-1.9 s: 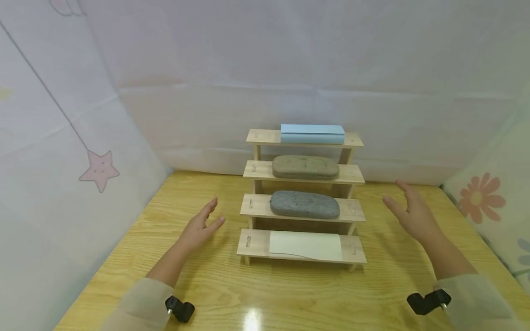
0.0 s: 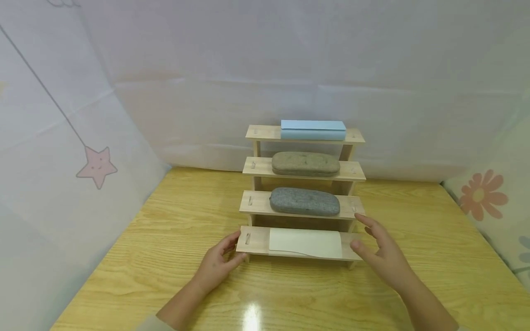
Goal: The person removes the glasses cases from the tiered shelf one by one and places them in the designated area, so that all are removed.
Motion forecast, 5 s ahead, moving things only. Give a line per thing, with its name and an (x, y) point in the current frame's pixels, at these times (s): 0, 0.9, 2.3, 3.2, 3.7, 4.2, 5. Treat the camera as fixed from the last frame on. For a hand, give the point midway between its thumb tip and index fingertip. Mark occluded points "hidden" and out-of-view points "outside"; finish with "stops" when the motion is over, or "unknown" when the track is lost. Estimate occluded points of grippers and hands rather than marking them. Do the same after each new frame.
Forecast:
cream glasses case: (306, 243) (306, 243) (305, 242) (308, 241) (316, 238) (338, 226) (378, 213)
right hand: (346, 228) (322, 242) (306, 244) (309, 245) (319, 241) (342, 230) (381, 215)

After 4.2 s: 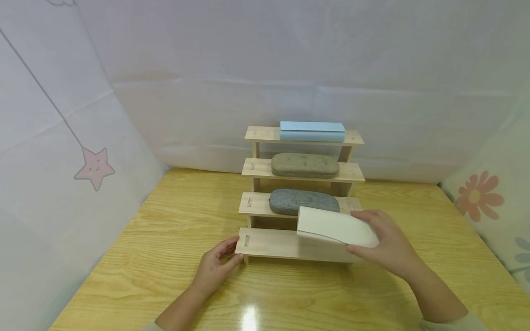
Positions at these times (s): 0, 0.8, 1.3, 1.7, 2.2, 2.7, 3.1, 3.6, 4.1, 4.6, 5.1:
cream glasses case: (338, 228) (377, 214) (396, 212) (404, 213) (410, 217) (409, 225) (405, 230) (404, 233) stops
right hand: (341, 231) (381, 217) (400, 214) (407, 216) (413, 221) (412, 229) (408, 236) (406, 237) (405, 238) unknown

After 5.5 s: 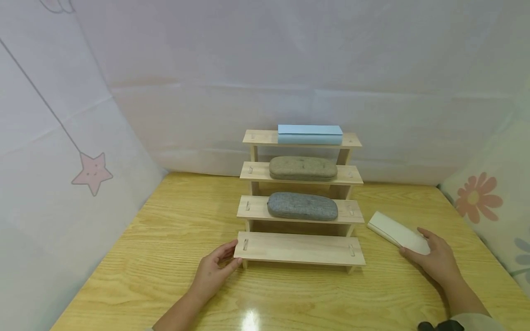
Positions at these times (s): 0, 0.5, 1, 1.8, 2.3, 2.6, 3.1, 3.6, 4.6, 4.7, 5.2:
right hand: (403, 237) (405, 232) (403, 225) (395, 214) (383, 209) (377, 208) (367, 206) (354, 207) (333, 208) (331, 208) (321, 209)

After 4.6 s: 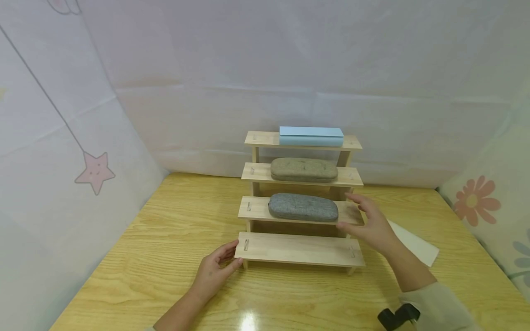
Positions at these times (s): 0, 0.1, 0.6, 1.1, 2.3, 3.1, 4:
right hand: (334, 209) (332, 209) (321, 210) (315, 209) (303, 207) stops

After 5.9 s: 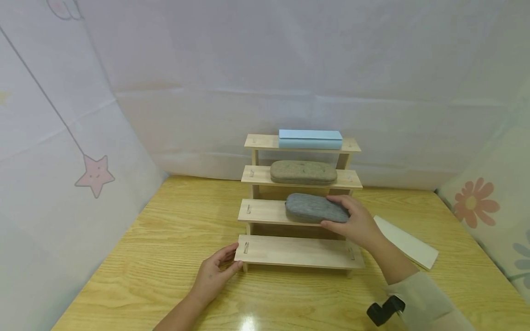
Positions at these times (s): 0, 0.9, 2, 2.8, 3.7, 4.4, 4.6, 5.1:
gray glasses case: (320, 209) (334, 209) (355, 203) (377, 203) (405, 215) (409, 230) (408, 235) (406, 243)
right hand: (317, 209) (332, 210) (355, 204) (377, 205) (406, 217) (410, 233) (409, 238) (406, 247)

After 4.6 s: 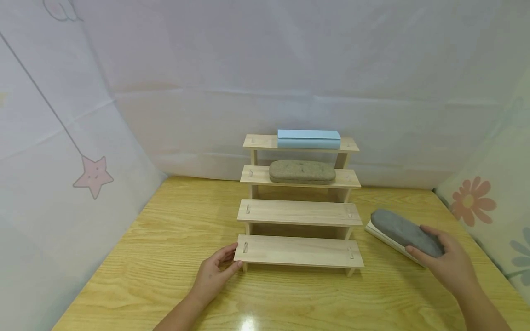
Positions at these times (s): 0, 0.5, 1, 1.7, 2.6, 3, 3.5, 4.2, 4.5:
cream glasses case: (401, 241) (401, 241) (401, 241) (401, 241) (401, 241) (401, 241) (401, 237) (400, 229) (399, 226)
gray glasses case: (407, 234) (404, 242) (401, 249) (397, 254) (393, 256) (394, 256) (395, 253) (396, 246) (399, 245)
right hand: (407, 236) (405, 246) (401, 253) (396, 257) (391, 259) (392, 260) (393, 258) (395, 250) (403, 248)

